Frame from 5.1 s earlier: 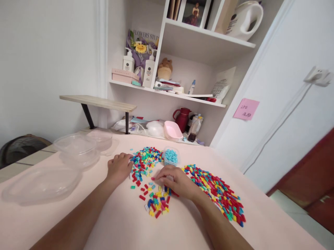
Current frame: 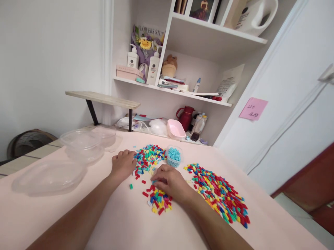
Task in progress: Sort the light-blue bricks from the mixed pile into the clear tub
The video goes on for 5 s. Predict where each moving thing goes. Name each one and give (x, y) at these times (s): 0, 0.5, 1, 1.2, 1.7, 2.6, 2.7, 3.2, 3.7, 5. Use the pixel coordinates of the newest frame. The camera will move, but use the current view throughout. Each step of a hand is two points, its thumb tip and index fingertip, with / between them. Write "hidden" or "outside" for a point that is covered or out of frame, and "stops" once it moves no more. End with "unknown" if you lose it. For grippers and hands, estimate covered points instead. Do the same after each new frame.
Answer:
small heap of mixed bricks: (159, 199) (159, 199) (159, 199) (159, 199) (168, 188) (218, 205) (223, 209) hidden hidden hidden
batch of multicoloured bricks: (143, 164) (143, 164) (143, 164) (143, 164) (143, 164) (143, 164) (143, 164) (143, 164) (147, 162) (150, 184)
right hand: (156, 185)/(151, 181) (171, 161)/(171, 160) (185, 151)/(182, 149) (183, 153)/(179, 152) (134, 193)/(131, 183) (192, 174)/(190, 175) (200, 174)/(195, 172) (189, 197)/(178, 192) (183, 204)/(173, 202) (171, 186)/(168, 172)

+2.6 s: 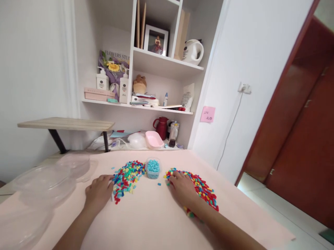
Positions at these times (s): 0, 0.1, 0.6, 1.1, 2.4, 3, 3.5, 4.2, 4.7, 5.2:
batch of multicoloured bricks: (123, 184) (123, 184) (123, 184) (127, 183) (128, 208) stops
left hand: (110, 182)/(114, 179) (109, 181)/(114, 179) (115, 172)/(116, 165) (125, 180)/(129, 175) (109, 186)/(114, 182) (108, 184)/(114, 183) (113, 190)/(119, 186) (119, 193)/(124, 188) (114, 186)/(118, 188) (116, 190)/(119, 192)
right hand: (171, 183)/(169, 184) (177, 181)/(174, 181) (168, 207)/(158, 205) (163, 216)/(154, 217) (153, 202)/(149, 188) (160, 173)/(156, 172) (161, 183)/(155, 177) (153, 193)/(146, 190) (153, 195)/(145, 190) (153, 192)/(147, 190)

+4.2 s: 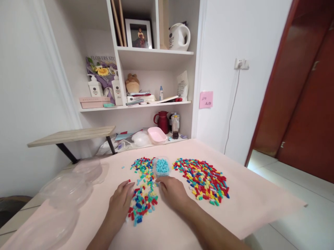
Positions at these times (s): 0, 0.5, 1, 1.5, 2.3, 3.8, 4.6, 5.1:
left hand: (131, 190)/(135, 185) (124, 185)/(129, 186) (127, 188)/(131, 189) (127, 189)/(131, 191) stops
right hand: (162, 185)/(155, 183) (162, 187)/(154, 184) (162, 185)/(156, 184) (166, 185)/(160, 184) (164, 167)/(161, 167) (162, 179)/(161, 179) (155, 193)/(149, 189) (160, 191)/(155, 194)

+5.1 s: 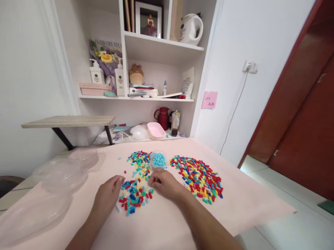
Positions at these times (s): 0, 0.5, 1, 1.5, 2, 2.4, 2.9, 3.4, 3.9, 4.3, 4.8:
light-blue brick: hidden hidden hidden hidden hidden hidden (145, 202) (152, 188) stops
right hand: (154, 185)/(150, 186) (151, 186)/(147, 185) (163, 160)/(161, 160) (153, 190)/(150, 188) (156, 189)/(150, 191) (154, 198)/(147, 194) (148, 195)/(144, 201) (160, 191)/(154, 189) (156, 191)/(154, 192) (157, 188)/(154, 190) (155, 190)/(153, 191)

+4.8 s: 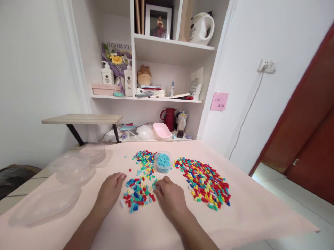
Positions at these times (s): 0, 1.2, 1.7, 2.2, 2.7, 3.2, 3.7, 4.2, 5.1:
light-blue brick: (154, 186) (168, 157) hidden hidden hidden hidden hidden hidden hidden
light-blue brick: hidden hidden hidden (151, 200) (151, 201) (155, 182) (173, 158) hidden hidden
right hand: (159, 189)/(156, 190) (170, 159)/(168, 158) (158, 179)/(156, 181) (154, 204)/(151, 199) (154, 203)/(150, 200) (156, 182)/(156, 182) (173, 157)/(172, 159) (181, 156)/(177, 157) (149, 199)/(144, 194)

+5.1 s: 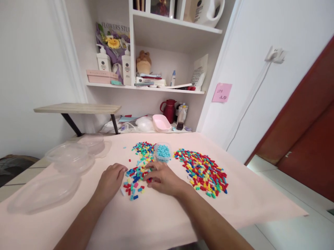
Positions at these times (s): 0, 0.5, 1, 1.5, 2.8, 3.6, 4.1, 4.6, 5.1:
light-blue brick: hidden hidden hidden hidden hidden (151, 184) (157, 159) hidden hidden
right hand: (148, 188)/(143, 183) (158, 170)/(151, 171) (160, 177)/(147, 175) (152, 184)/(146, 180) (155, 181)/(157, 181) (155, 184)/(152, 181) (160, 161)/(158, 161) (157, 163)/(152, 163) (145, 184)/(140, 184)

